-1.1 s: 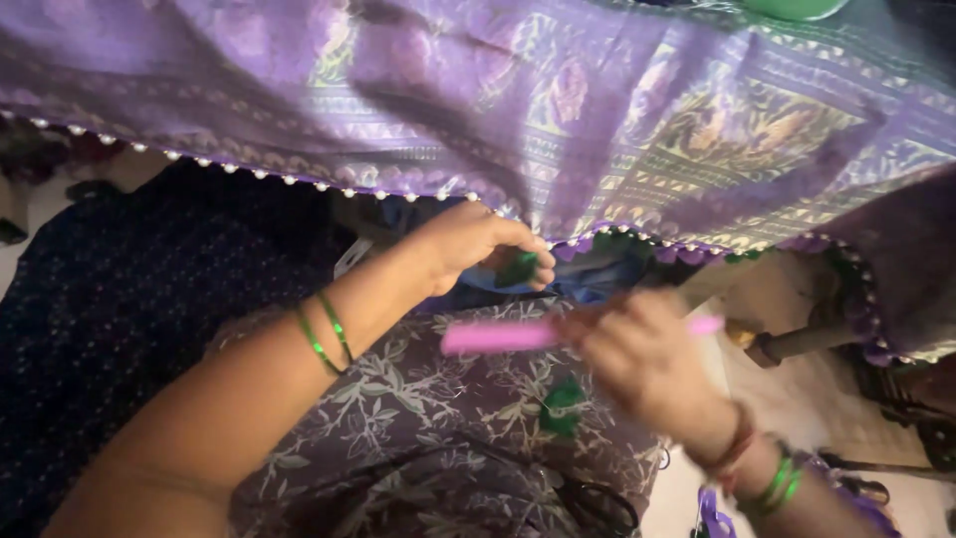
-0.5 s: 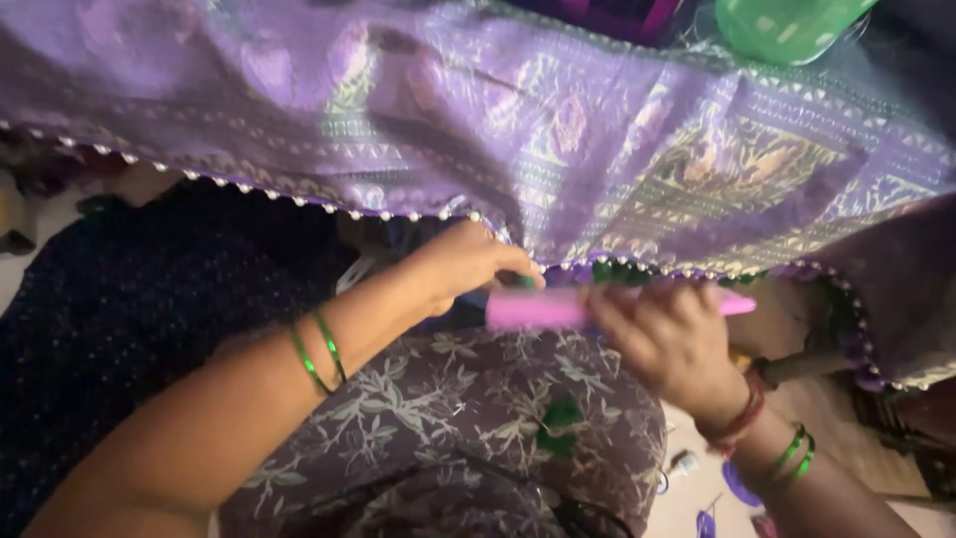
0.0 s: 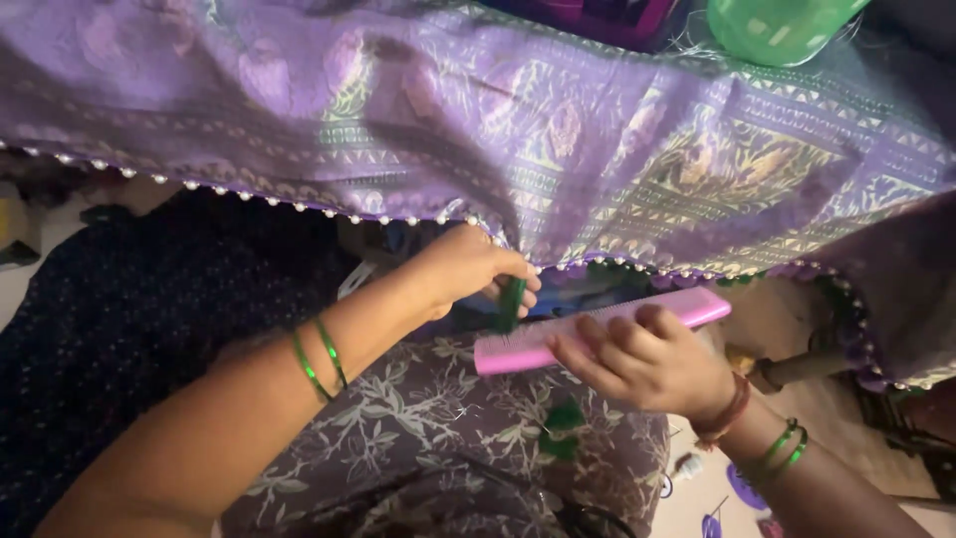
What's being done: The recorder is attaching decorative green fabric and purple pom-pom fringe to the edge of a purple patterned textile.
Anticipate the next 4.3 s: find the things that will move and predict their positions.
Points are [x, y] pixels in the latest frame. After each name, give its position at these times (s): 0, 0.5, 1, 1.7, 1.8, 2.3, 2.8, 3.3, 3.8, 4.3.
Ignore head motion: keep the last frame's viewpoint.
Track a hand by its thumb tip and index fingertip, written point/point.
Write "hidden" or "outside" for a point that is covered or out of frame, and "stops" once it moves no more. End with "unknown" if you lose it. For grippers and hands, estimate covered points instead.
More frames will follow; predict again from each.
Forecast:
pink comb: [600, 330] [560, 396] [477, 466] stops
green thread tassel: [511, 300] [516, 303] [523, 317] [523, 317] [523, 318] [524, 318] [507, 324] [537, 311] [518, 313] [527, 324]
left hand: [527, 268]/[530, 281] [532, 271]/[539, 284] [517, 320]/[533, 334] [507, 304]/[511, 296] [506, 313]/[504, 302] [520, 307]/[530, 306] [521, 308]/[520, 303] [529, 309]/[537, 313] [507, 293]/[518, 296] [522, 303]/[535, 310]
right hand: [598, 337]/[557, 321] [554, 423]/[533, 395] [549, 299]/[534, 315] [512, 286]/[497, 283] [515, 284]/[496, 298] [531, 326]/[520, 334] [856, 150]/[838, 128] [588, 316]/[593, 298] [639, 371]/[636, 361] [555, 360]/[554, 348]

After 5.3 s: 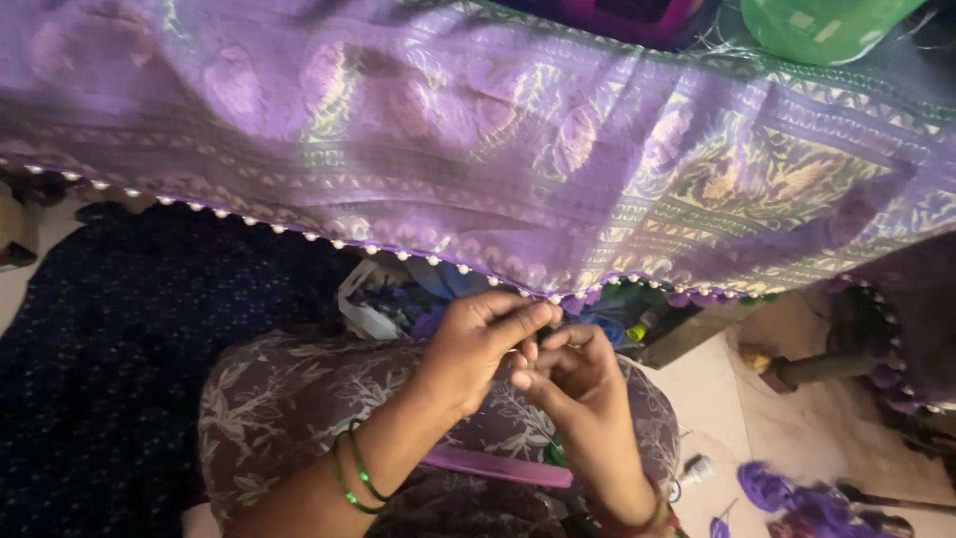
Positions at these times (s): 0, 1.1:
left hand: [541, 313]/[551, 314] [511, 300]/[513, 285]
right hand: [526, 378]/[549, 348] [518, 257]/[509, 240]

